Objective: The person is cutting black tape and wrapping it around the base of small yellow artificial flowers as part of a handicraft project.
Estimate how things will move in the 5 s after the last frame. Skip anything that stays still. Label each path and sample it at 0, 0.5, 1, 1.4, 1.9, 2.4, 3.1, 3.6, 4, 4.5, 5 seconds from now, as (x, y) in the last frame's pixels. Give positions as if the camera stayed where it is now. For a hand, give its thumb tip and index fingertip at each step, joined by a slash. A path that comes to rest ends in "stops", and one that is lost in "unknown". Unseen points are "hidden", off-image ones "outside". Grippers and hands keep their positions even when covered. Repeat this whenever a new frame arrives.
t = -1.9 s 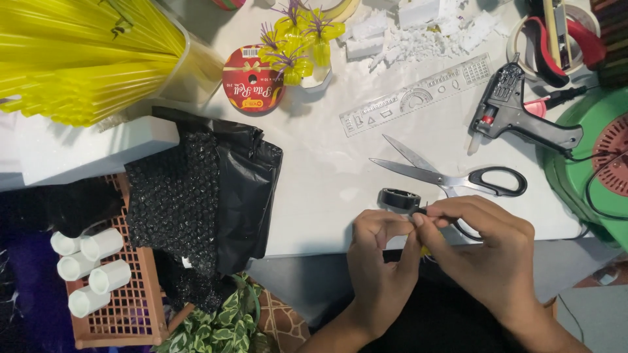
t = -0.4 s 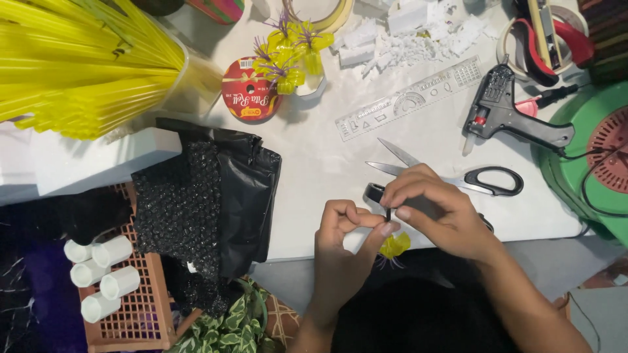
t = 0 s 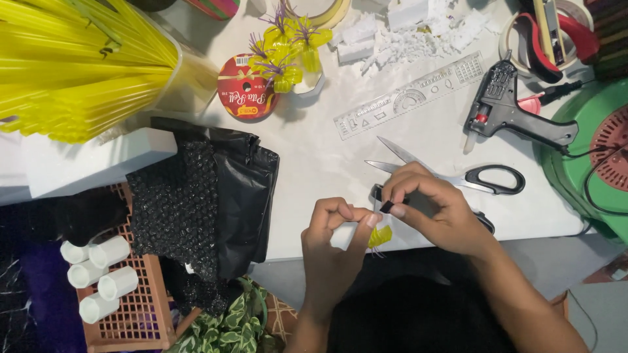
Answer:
yellow artificial flower on a wire stem: (379, 235) (387, 244) (389, 242) (387, 239) (381, 242) (382, 242) (388, 236) (382, 231) (387, 228) (372, 210) (372, 211)
left hand: (372, 217)/(350, 219) (384, 222)/(382, 209) (385, 222)/(384, 211) (383, 218)/(387, 215) (383, 216)/(385, 215) (385, 218)/(377, 210) (395, 220)/(391, 221) (392, 216)/(396, 218) (390, 212)/(389, 212) (389, 205)/(389, 206) (393, 198)/(388, 199)
right hand: (392, 208)/(392, 206) (386, 212)/(388, 202) (385, 211)/(390, 202) (386, 210)/(390, 200) (388, 213)/(387, 203) (390, 214)/(392, 208) (397, 210)/(401, 206) (394, 211)/(395, 202) (392, 206)/(395, 201) (397, 201)/(391, 199) (400, 192)/(396, 189)

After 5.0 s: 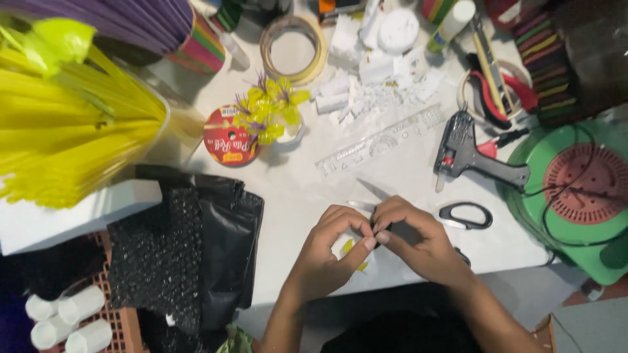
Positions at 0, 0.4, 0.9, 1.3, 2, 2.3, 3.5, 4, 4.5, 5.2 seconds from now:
roll of black tape: (377, 233) (376, 226) (372, 213) (376, 208) hidden hidden (372, 186) (365, 192) (367, 195) (377, 182)
yellow artificial flower on a wire stem: (354, 254) (350, 230) (355, 221) (364, 224) (359, 207) (364, 213) (377, 239) (394, 231) (399, 237) (429, 210)
left hand: (373, 240)/(368, 241) (373, 214)/(366, 214) (367, 200)/(366, 200) (375, 203)/(373, 206) (371, 197)/(367, 197) (372, 204)/(371, 202) (371, 215)/(370, 213) (376, 216)/(379, 229) (384, 215)/(389, 233) (366, 207)/(359, 203)
right hand: (379, 234)/(375, 231) (381, 214)/(380, 211) (378, 201)/(380, 200) (381, 200)/(380, 201) (379, 197)/(377, 195) (377, 199)/(375, 189) (371, 274)/(403, 230) (387, 248)/(406, 227) (386, 227)/(396, 222) (415, 198)/(413, 198)

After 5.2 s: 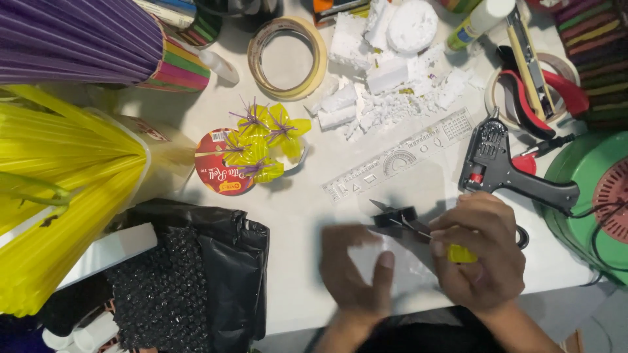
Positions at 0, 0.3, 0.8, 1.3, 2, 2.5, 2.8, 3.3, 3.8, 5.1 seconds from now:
roll of black tape: (395, 218) (397, 218) (376, 204) (378, 203) (377, 225) (379, 229) (380, 226) (381, 221) (383, 215) (388, 220)
yellow artificial flower on a wire stem: (460, 254) (459, 223) (439, 208) (419, 214) (412, 212) (419, 220) (431, 238) (409, 235) (427, 226) (404, 234)
left hand: (385, 255)/(375, 241) (407, 225)/(412, 210) (389, 197)/(397, 197) (392, 192)/(397, 194) (386, 187)/(390, 184) (392, 190)/(396, 194) (408, 205)/(409, 210) (396, 197)/(410, 204) (398, 214)/(400, 209) (388, 239)/(395, 217)
right hand: (442, 239)/(439, 236) (436, 211)/(436, 216) (424, 191)/(427, 196) (404, 205)/(414, 197) (416, 197)/(406, 191) (416, 260)/(409, 202) (410, 185)/(393, 182) (403, 181)/(397, 195) (409, 177)/(421, 193) (393, 183)/(412, 196)

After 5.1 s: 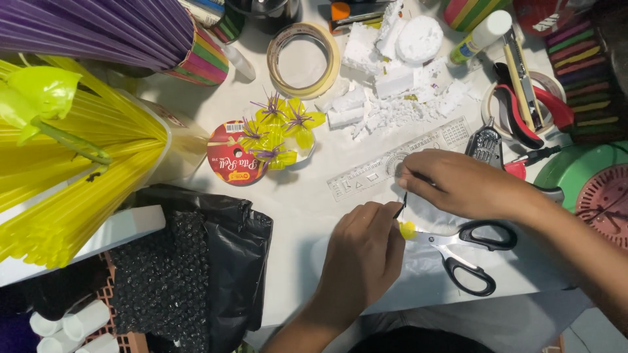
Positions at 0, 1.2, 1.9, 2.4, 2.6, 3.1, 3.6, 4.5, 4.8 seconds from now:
roll of black tape: (394, 212) hidden (391, 211) (375, 212) (375, 214) (388, 214) (382, 219) (379, 211) (378, 211)
yellow artificial flower on a wire stem: (406, 229) hidden hidden (391, 229) (391, 229) (392, 233) (378, 222) (353, 205) (355, 196)
left hand: (393, 230)/(401, 209) (390, 220)/(399, 200) (389, 215)/(393, 196) (378, 206)/(380, 206) (376, 207)/(376, 211) (374, 213)/(373, 220) (375, 216)/(371, 219) (380, 223)/(382, 211) (380, 218)/(386, 213)
right hand: (399, 180)/(416, 194) (395, 186)/(418, 208) (411, 204)/(405, 202) (416, 190)/(409, 196) (413, 192)/(404, 198) (415, 199)/(406, 205) (422, 207)/(418, 207) (403, 202)/(405, 207) (406, 203)/(409, 213)

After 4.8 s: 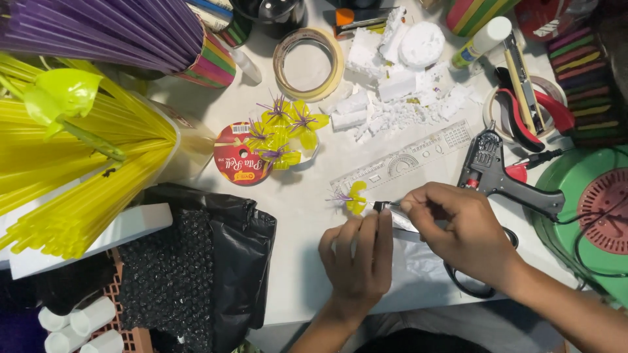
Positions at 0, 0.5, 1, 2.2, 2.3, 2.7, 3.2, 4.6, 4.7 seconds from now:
roll of black tape: (378, 212) (363, 216) (364, 214) (377, 197) (380, 207) (407, 252) (419, 261) (385, 202) (381, 200)
yellow artificial flower on a wire stem: (356, 197) (354, 188) (356, 186) (370, 244) (370, 253) (370, 238) (377, 236) (380, 220) (380, 227)
left hand: (380, 219)/(386, 214) (381, 212)/(382, 211) (384, 216)/(367, 211) (361, 208)/(371, 205) (368, 209)/(371, 212) (370, 261)/(397, 238) (417, 316)/(422, 275) (371, 219)/(376, 200) (359, 210)/(373, 197)
right hand: (406, 205)/(409, 215) (403, 201)/(401, 214) (405, 197)/(401, 210) (428, 239)/(437, 258) (426, 240)/(433, 262) (416, 240)/(432, 257) (428, 225)/(443, 249) (436, 219)/(437, 230) (437, 223)/(441, 239)

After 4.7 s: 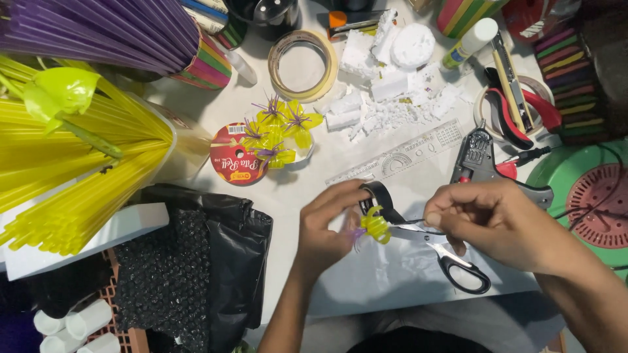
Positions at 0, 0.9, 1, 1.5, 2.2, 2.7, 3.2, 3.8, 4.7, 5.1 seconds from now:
roll of black tape: (375, 199) (388, 236) (387, 239) (381, 239) (367, 216) (367, 205) (357, 210) (369, 213) stops
yellow artificial flower on a wire stem: (374, 226) (366, 206) (364, 205) (365, 200) (371, 237) (363, 236) (360, 236) (359, 223) (365, 233) (364, 246)
left hand: (353, 209)/(367, 196) (404, 248)/(357, 240) (397, 253)/(339, 262) (399, 268)/(376, 257) (358, 233)/(357, 222) (352, 226)/(357, 198) (351, 202)/(340, 185) (359, 197)/(376, 201) (367, 194)/(379, 190) (365, 205)/(377, 188)
right hand: (429, 221)/(434, 236) (416, 209)/(417, 218) (417, 206)/(416, 214) (418, 199)/(416, 208) (422, 220)/(423, 231) (414, 222)/(416, 233) (409, 220)/(408, 231) (401, 207)/(402, 219) (416, 225)/(409, 226) (413, 236)/(404, 239)

